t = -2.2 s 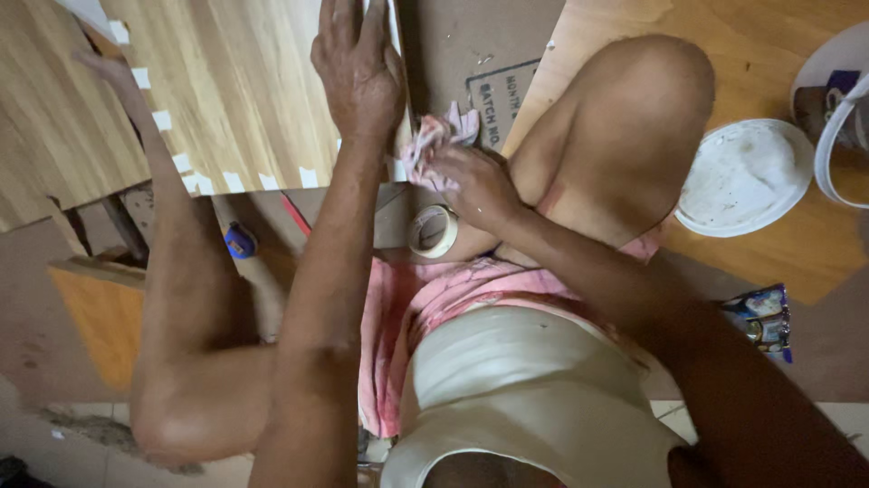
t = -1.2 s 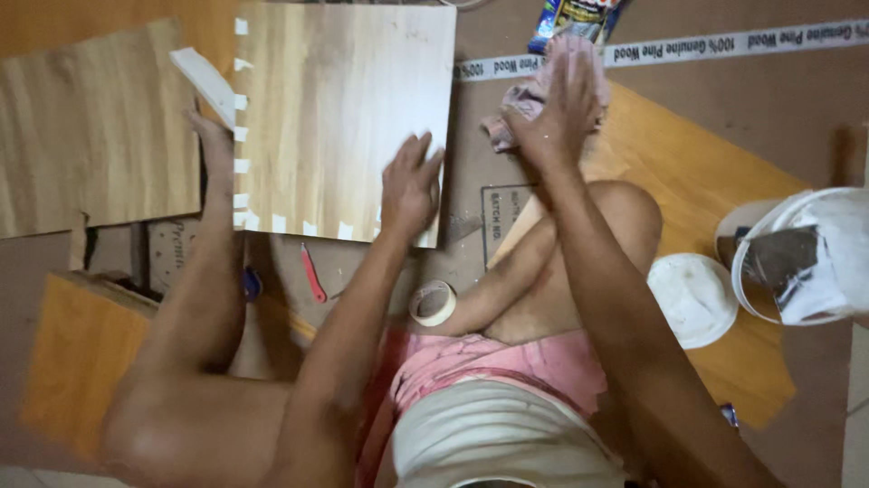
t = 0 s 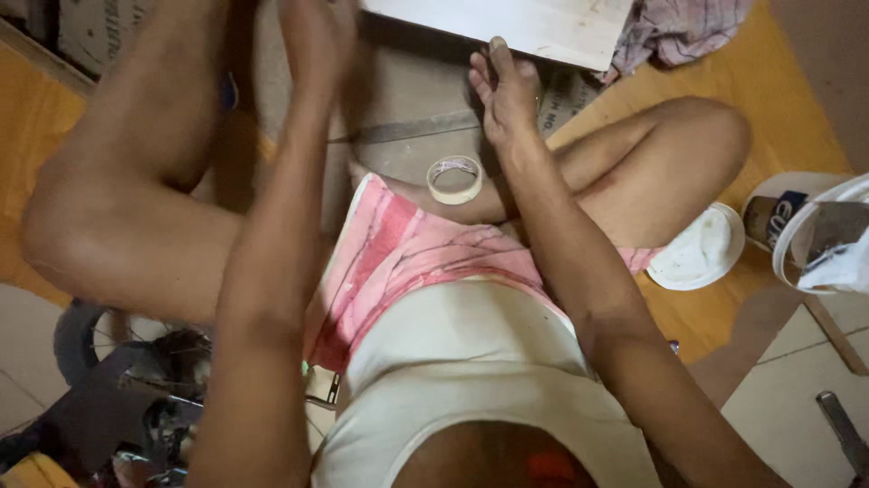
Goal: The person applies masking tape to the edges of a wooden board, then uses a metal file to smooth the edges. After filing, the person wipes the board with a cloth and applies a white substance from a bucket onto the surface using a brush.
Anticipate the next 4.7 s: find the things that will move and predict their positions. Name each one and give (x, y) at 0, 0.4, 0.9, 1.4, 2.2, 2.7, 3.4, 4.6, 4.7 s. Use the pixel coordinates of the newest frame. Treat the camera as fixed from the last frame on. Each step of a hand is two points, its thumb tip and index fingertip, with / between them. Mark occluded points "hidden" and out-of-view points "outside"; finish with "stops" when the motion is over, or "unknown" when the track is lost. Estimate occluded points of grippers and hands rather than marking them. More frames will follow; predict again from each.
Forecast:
wooden board with taped edges: (502, 20) outside outside outside outside outside outside outside outside
masking tape roll: (455, 179) (462, 168) (464, 141) (427, 113) (410, 53) (426, 54) (455, 60) (431, 85) (443, 78)
left hand: outside/(340, 5) (456, 195)/(461, 180) (478, 164)/(480, 148) (429, 121)/(419, 98) (392, 9)/(398, 19) (407, 15)/(411, 32) (417, 24)/(431, 5) (431, 91)/(425, 66) (441, 85)/(434, 56)
right hand: (500, 43)/(491, 49) (508, 131)/(511, 126) (493, 154)/(497, 147) (439, 103)/(446, 97) outside outside outside (538, 2)/outside (516, 35)/outside

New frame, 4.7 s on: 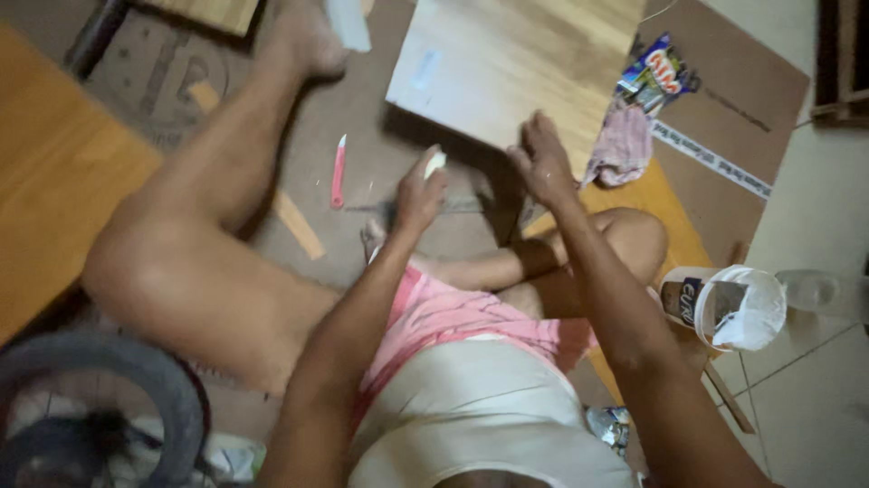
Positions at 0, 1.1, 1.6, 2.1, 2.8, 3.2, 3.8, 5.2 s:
wooden board with taped edges: (516, 65) (521, 82) stops
masking tape roll: (433, 165) (441, 160) (442, 163) (447, 167) (458, 157) (464, 161) (459, 171) (487, 171)
left hand: (439, 169)/(434, 147) (443, 137)/(447, 142) (444, 134)/(444, 141) (439, 142)/(447, 146) (462, 166)/(458, 136) (469, 148)/(463, 143) (465, 153)/(466, 159) (490, 180)/(491, 149)
right hand: (505, 148)/(526, 117) (451, 111)/(474, 85) (448, 113)/(462, 85) (448, 117)/(453, 108) (465, 145)/(470, 141) (476, 128)/(484, 121) (474, 125)/(495, 106) (498, 161)/(503, 161)

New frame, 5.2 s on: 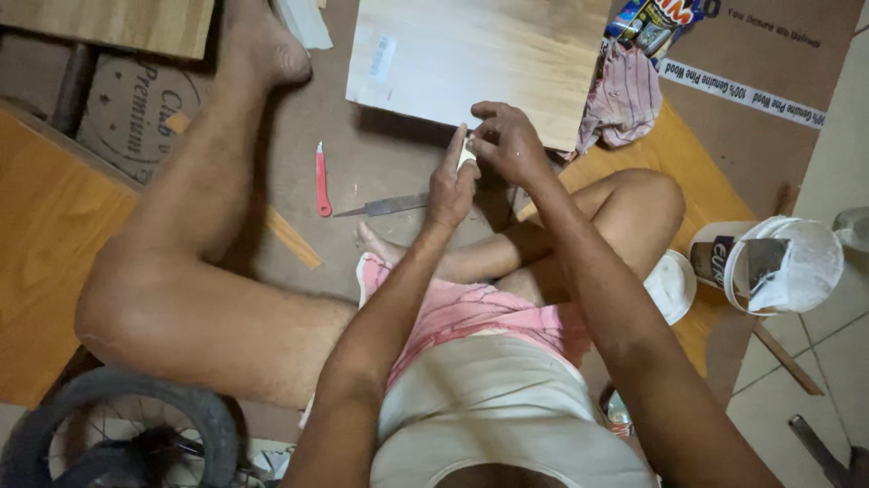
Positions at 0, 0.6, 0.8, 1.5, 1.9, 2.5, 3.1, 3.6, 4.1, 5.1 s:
masking tape roll: (466, 153) (469, 162) (468, 161) (464, 167) (472, 182) (493, 180) (502, 170) (500, 178) (491, 189) (487, 182)
left hand: (471, 162)/(467, 128) (471, 138)/(471, 139) (470, 135)/(472, 141) (465, 137)/(468, 147) (452, 150)/(463, 146) (498, 182)/(494, 151) (512, 150)/(499, 150) (503, 150)/(502, 151) (497, 162)/(495, 169) (490, 182)/(491, 168)
right hand: (474, 142)/(480, 140) (479, 116)/(491, 100) (476, 110)/(496, 78) (473, 133)/(479, 111) (467, 123)/(471, 122) (503, 163)/(511, 155) (517, 130)/(523, 129) (511, 124)/(528, 110) (509, 142)/(520, 123) (508, 164)/(517, 139)

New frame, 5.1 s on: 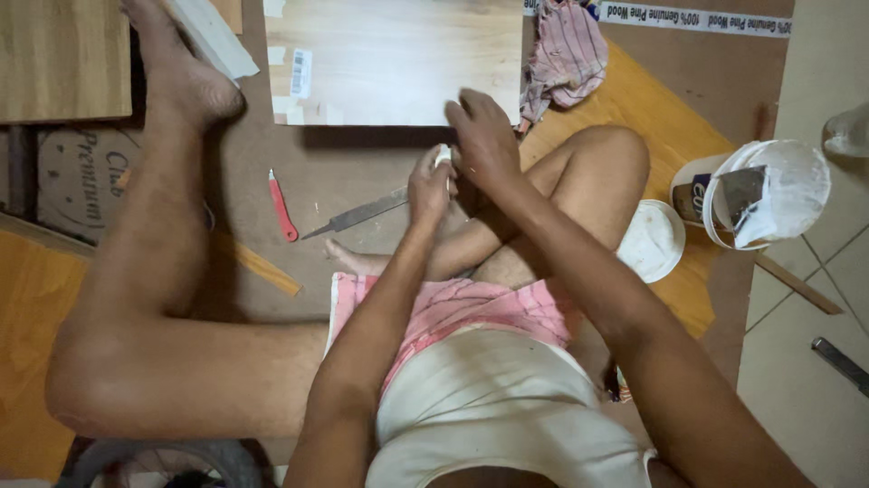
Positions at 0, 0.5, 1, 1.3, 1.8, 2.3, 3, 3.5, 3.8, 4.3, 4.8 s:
wooden board with taped edges: (394, 54) (394, 54) (386, 53) (378, 58) (383, 49) (383, 49) (383, 49) (383, 49) (383, 49) (404, 31) outside
masking tape roll: (444, 161) (469, 156) (472, 158) (473, 161) (470, 164) (471, 181) (486, 165) (486, 162) (483, 169) (483, 162) (475, 168)
left hand: (446, 162)/(446, 146) (475, 150)/(465, 131) (477, 127)/(479, 139) (478, 126)/(480, 136) (478, 129)/(477, 142) (462, 142)/(469, 147) (497, 171)/(500, 137) (497, 127)/(499, 139) (492, 129)/(496, 139) (487, 129)/(485, 134) (486, 133)/(485, 142)
right hand: (456, 141)/(458, 114) (489, 136)/(494, 134) (480, 108)/(519, 55) (482, 102)/(514, 57) (486, 127)/(490, 98) (470, 113)/(476, 109) (502, 155)/(509, 149) (504, 111)/(511, 107) (494, 109)/(502, 103) (490, 104)/(515, 50) (499, 117)/(520, 77)

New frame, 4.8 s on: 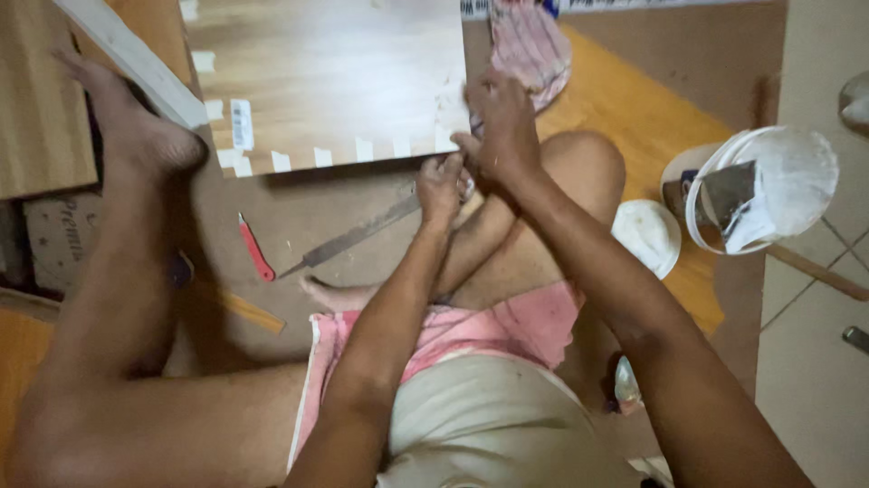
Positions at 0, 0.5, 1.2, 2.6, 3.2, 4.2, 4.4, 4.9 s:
wooden board with taped edges: (330, 73) (330, 73) (330, 73) outside (415, 46) (344, 136) (325, 146) (351, 189)
masking tape roll: (462, 183) (463, 183) (422, 235) (385, 235) stops
flat metal file: (364, 232) (364, 232) (364, 232) (364, 232) (364, 232) (364, 232) (364, 232) (313, 236)
left hand: (459, 151)/(460, 160) (450, 158)/(456, 167) (435, 232)/(431, 220) (435, 2)/outside (425, 146)/(422, 111) (415, 181)/(402, 138) (386, 182)/(368, 149) (270, 236)/(255, 219)
right hand: (458, 139)/(469, 97) (459, 156)/(463, 148) (464, 162)/(459, 132) (443, 82)/(448, 60) (424, 132)/(439, 102) (416, 133)/(418, 126) (416, 125)/(420, 105) (428, 152)/(429, 132)

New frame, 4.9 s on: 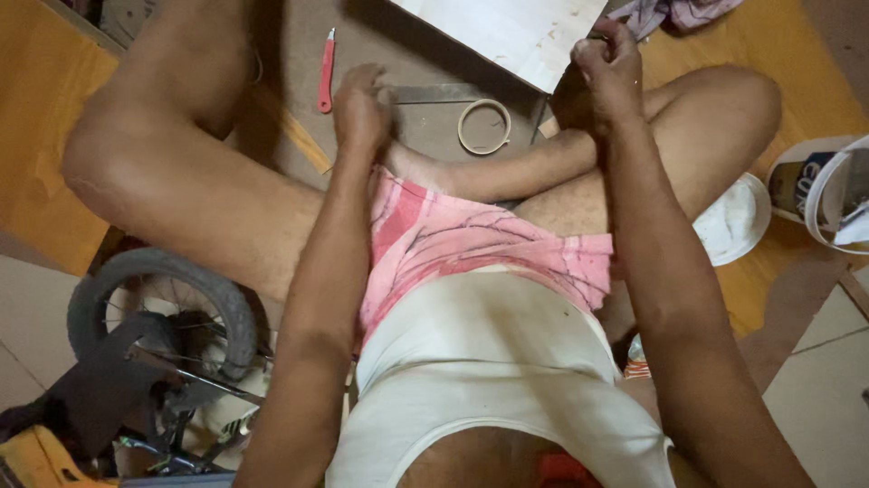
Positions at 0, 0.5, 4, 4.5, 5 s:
wooden board with taped edges: (509, 27) outside hidden outside outside
flat metal file: (434, 94) (498, 110) outside outside outside
left hand: (387, 92)/(380, 68) (423, 115)/(426, 110) outside outside outside
right hand: (579, 52)/(587, 32) (597, 23)/outside unknown

